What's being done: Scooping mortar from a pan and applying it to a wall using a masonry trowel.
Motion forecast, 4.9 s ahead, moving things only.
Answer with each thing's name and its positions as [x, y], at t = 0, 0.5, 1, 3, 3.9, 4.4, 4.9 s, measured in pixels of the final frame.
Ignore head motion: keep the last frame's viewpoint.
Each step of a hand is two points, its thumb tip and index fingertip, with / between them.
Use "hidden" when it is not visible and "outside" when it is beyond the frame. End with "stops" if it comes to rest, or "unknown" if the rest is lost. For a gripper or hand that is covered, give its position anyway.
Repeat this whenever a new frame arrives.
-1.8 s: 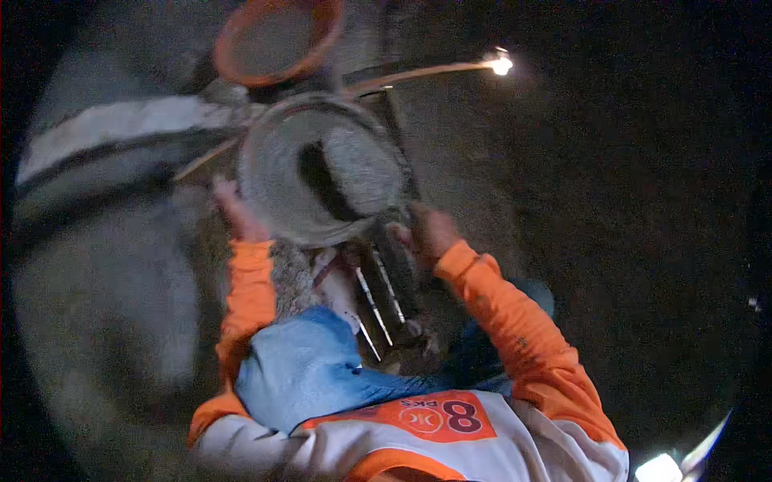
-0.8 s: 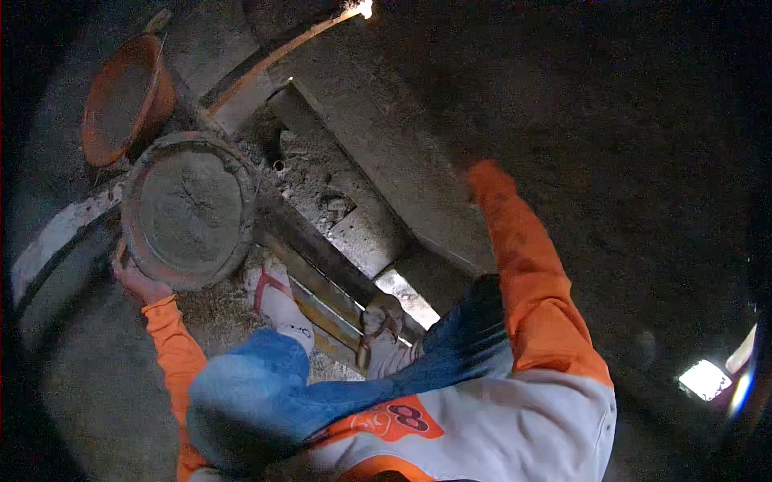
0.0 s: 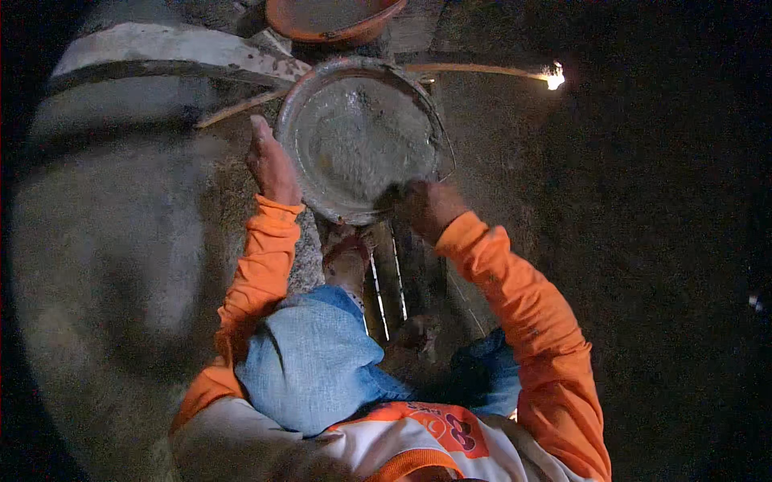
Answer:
masonry trowel with wooden handle: [372, 166] [417, 160] hidden [524, 152] [400, 141] [459, 249] [545, 145]
left hand: [252, 121]/[259, 124] [246, 126]/[264, 123] [247, 117]/[260, 116] [262, 111]/[277, 110] [260, 114]/[271, 110] [266, 113]/[289, 109] [261, 116]/[276, 108]
right hand: [413, 201]/[413, 189] [438, 219]/[446, 205] [597, 276]/[603, 264] [537, 225]/[542, 206] [436, 200]/[440, 187] [535, 302]/[532, 289] [543, 227]/[546, 204]

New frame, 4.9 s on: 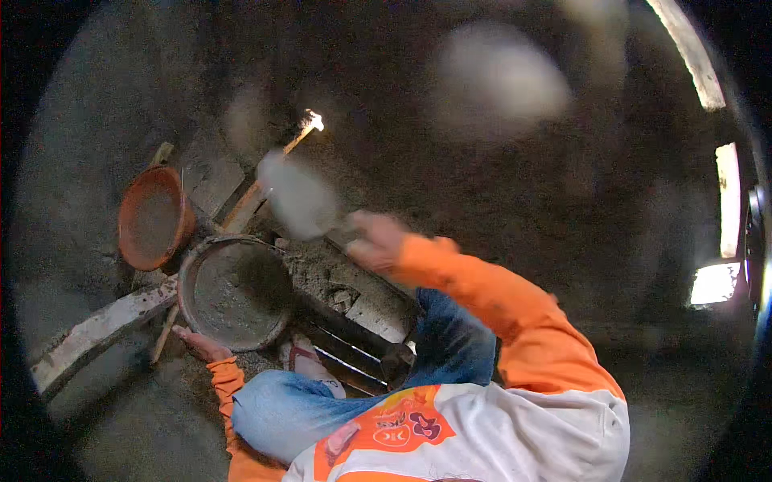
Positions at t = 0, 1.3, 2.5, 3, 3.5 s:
masonry trowel with wooden handle: [309, 205] [267, 273] [291, 289] [500, 141] [240, 300]
left hand: [176, 331]/[180, 318] [181, 325]/[180, 322] [176, 323]/[187, 311] [176, 322]/[183, 310] [187, 311]/[191, 299]
right hand: [356, 248]/[347, 232] [303, 273]/[305, 266] [373, 280]/[376, 257] [492, 195]/[481, 187] [295, 294]/[293, 291]

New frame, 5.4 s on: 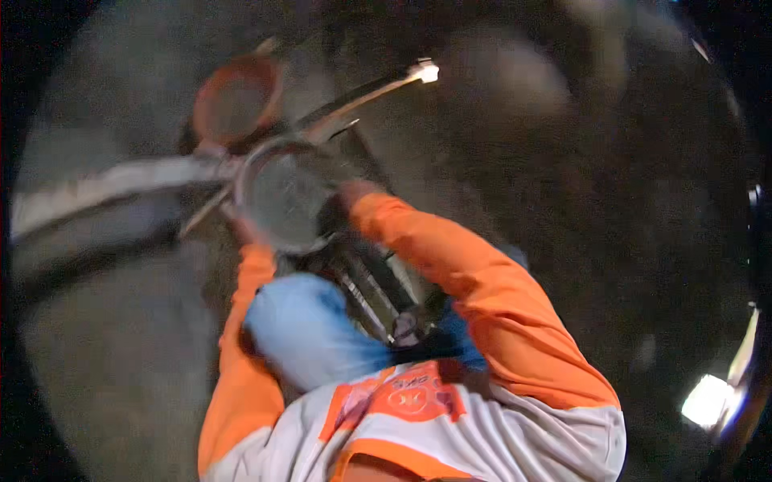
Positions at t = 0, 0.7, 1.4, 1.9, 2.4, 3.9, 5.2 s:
masonry trowel with wooden handle: [311, 193] [329, 167] [707, 206] [312, 173] [311, 196] [670, 226] [299, 209]
left hand: [224, 207]/[240, 203] [213, 215]/[231, 198] [209, 215]/[225, 205] [211, 220]/[226, 211] [215, 229]/[227, 228] [215, 225]/[220, 222] [211, 239]/[215, 236]
right hand: [344, 198]/[345, 198] [372, 192]/[374, 182] [650, 215]/[648, 194] [349, 191]/[350, 185] [349, 225]/[349, 216] [631, 250]/[622, 245] [319, 228]/[322, 224]

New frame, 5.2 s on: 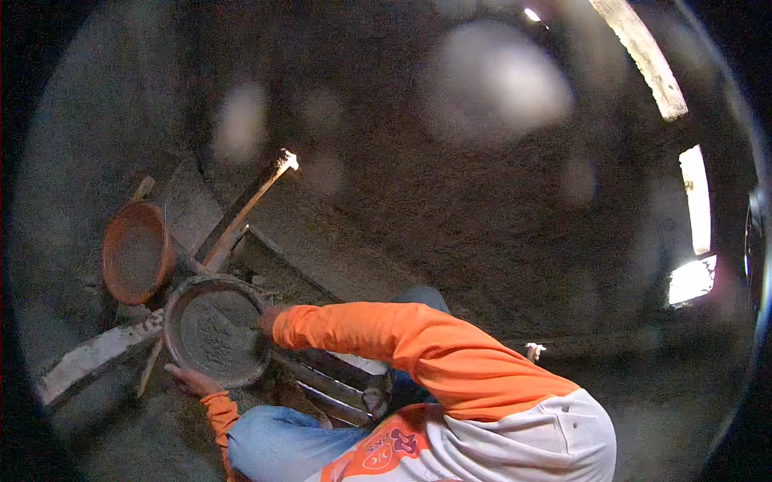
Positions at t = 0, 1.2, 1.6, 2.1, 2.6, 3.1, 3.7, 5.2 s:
masonry trowel with wooden handle: [239, 316] [609, 191] [526, 203] [446, 183] [474, 166] [495, 159] [576, 120] [304, 324]
left hand: [170, 367]/[172, 362] [157, 406]/[150, 404] [177, 390]/[183, 383] [316, 382]/[290, 366] [417, 354]/[404, 337] [431, 332]/[415, 315] [427, 329]/[409, 309] [426, 383]/[421, 378]
right hand: [264, 328]/[265, 323] [586, 215]/[575, 208] [530, 232]/[518, 238] [483, 225]/[482, 222] [503, 193]/[508, 180] [520, 187]/[530, 186] [612, 160]/[617, 160] [383, 328]/[390, 309]

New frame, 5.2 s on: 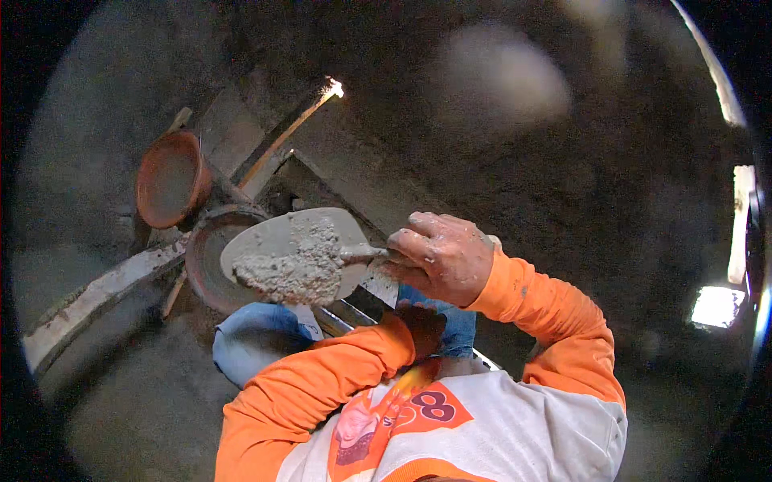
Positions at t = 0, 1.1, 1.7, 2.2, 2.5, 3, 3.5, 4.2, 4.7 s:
masonry trowel with wooden handle: [311, 255] [483, 109] [196, 158] [324, 183] [343, 178] [326, 190] [331, 183] [243, 239] [253, 245]
left hand: [436, 332]/[432, 325] [443, 331]/[430, 316] [207, 303]/[207, 304] [173, 166]/[166, 163] [144, 178]/[137, 172] [146, 212]/[143, 199] [149, 192]/[150, 199] [192, 311]/[200, 299] [195, 302]/[204, 289]
right hand: [394, 269]/[404, 250] [473, 158]/[464, 158] [237, 164]/[240, 151] [347, 218]/[353, 212] [363, 221]/[370, 215] [349, 228]/[355, 220] [355, 221]/[359, 214] [275, 234]/[271, 224] [298, 243]/[288, 232]

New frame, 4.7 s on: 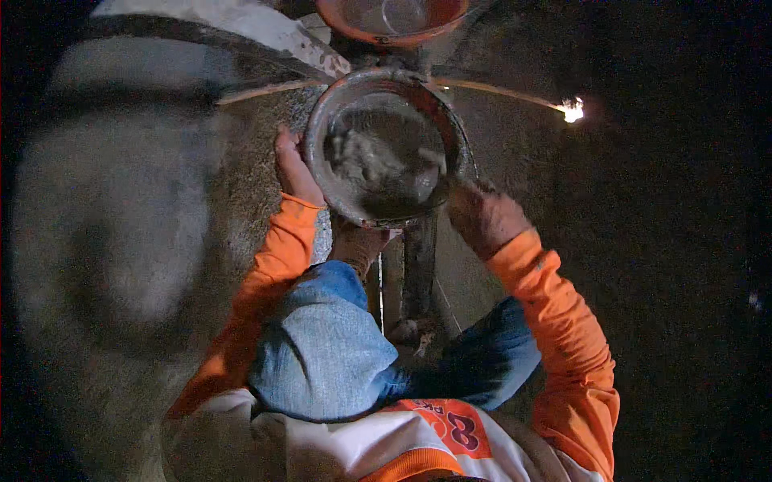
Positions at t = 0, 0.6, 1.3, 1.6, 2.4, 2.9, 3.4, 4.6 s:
masonry trowel with wooden handle: [413, 154] [408, 156] [425, 137] [409, 167] [402, 185] [400, 191] [407, 168] [567, 144]
right hand: [460, 209]/[458, 186] [433, 204]/[431, 189] [456, 186]/[457, 171] [430, 213]/[431, 208] [436, 230]/[436, 207] [435, 226]/[435, 211] [443, 215]/[451, 203] [555, 221]/[568, 201]

